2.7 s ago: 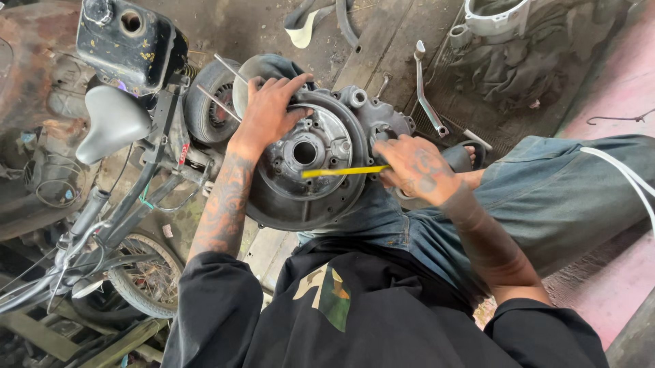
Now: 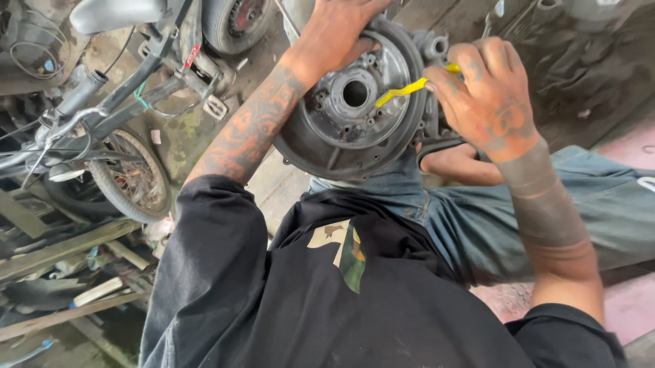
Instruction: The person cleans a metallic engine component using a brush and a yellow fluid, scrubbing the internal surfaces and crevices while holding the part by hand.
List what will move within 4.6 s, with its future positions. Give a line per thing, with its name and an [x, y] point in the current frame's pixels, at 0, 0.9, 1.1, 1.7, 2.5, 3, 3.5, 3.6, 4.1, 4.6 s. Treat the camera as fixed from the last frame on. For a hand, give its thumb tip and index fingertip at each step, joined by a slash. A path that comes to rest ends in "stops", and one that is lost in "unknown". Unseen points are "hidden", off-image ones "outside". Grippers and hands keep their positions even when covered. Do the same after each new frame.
yellow toothbrush: [418, 85] [435, 54] [417, 84] [422, 82] [422, 86] [431, 80] [412, 92] [434, 65] [421, 91] [414, 91]
right hand: [425, 71]/[436, 78] [435, 59]/[447, 50] [430, 73]/[437, 66] [438, 70]/[446, 65] [436, 70]/[445, 68] [452, 72]/[459, 65] [436, 82]/[442, 76] [452, 67]/[460, 60] [446, 82]/[450, 75] [437, 86]/[443, 84]

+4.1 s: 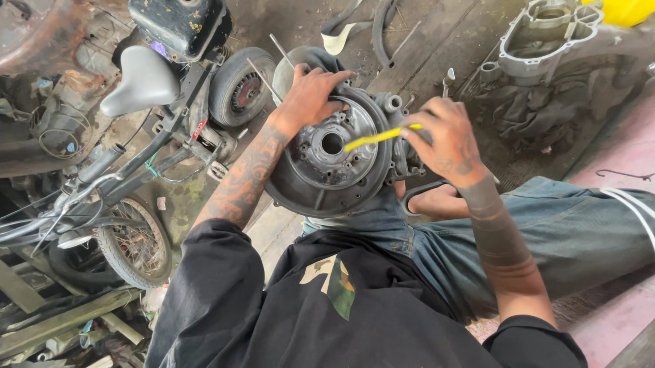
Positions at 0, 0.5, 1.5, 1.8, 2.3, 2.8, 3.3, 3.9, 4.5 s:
right hand: [402, 128]/[405, 122] [396, 131]/[400, 129] [397, 133]/[399, 130] [395, 138]/[397, 135] [400, 135]/[402, 131] [402, 135]/[403, 130] [400, 134]/[403, 131] [402, 132]/[405, 128] [405, 131]/[406, 126]

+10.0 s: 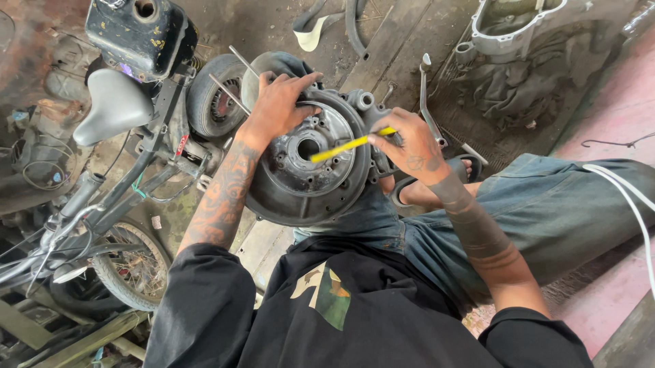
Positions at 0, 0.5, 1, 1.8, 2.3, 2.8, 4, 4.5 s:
yellow toothbrush: [352, 144] [347, 144] [342, 140] [334, 148] [354, 137] [335, 152] [337, 171] [349, 167]
right hand: [370, 131]/[376, 128] [364, 138]/[371, 135] [357, 136]/[364, 133] [349, 144]/[351, 142] [372, 133]/[373, 133] [358, 147]/[360, 145] [354, 163]/[359, 157] [371, 159]/[372, 150]

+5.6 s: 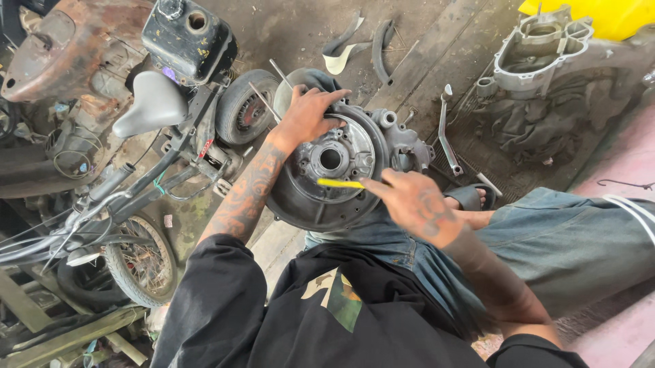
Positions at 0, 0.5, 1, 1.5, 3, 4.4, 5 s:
yellow toothbrush: [350, 184] [352, 196] [371, 187] [371, 182] [381, 171] [356, 187] [338, 186]
right hand: [378, 192]/[359, 184] [388, 191]/[363, 178] [385, 199]/[373, 193] [386, 178]/[380, 178] [392, 172]/[387, 169] [370, 190]/[361, 181] [360, 186]/[348, 183]

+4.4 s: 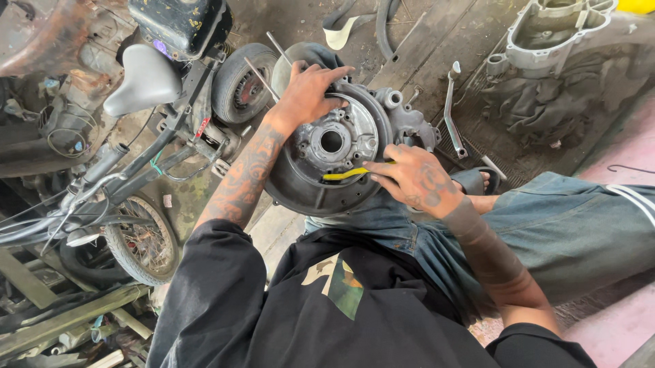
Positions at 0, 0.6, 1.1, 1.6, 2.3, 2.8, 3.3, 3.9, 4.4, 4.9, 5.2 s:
yellow toothbrush: [358, 172] [339, 172] [356, 155] [359, 157] [388, 137] [384, 140] [380, 145] [392, 144] [384, 129] [367, 111] [344, 116]
left hand: [344, 103]/[352, 70] [345, 104]/[351, 69] [344, 103]/[351, 69] [344, 103]/[350, 69] [343, 104]/[351, 69] [344, 104]/[351, 67] [340, 103]/[340, 56] [284, 157]/[273, 122] [272, 161]/[260, 134] [278, 156]/[271, 140] [280, 154]/[270, 137]
right hand: [373, 176]/[363, 166] [363, 171]/[350, 167] [374, 160]/[365, 153] [387, 157]/[375, 150] [407, 141]/[390, 138] [403, 141]/[388, 137] [398, 143]/[389, 142] [409, 144]/[400, 138] [405, 137]/[396, 128] [388, 120]/[379, 109] [366, 119]/[353, 112]

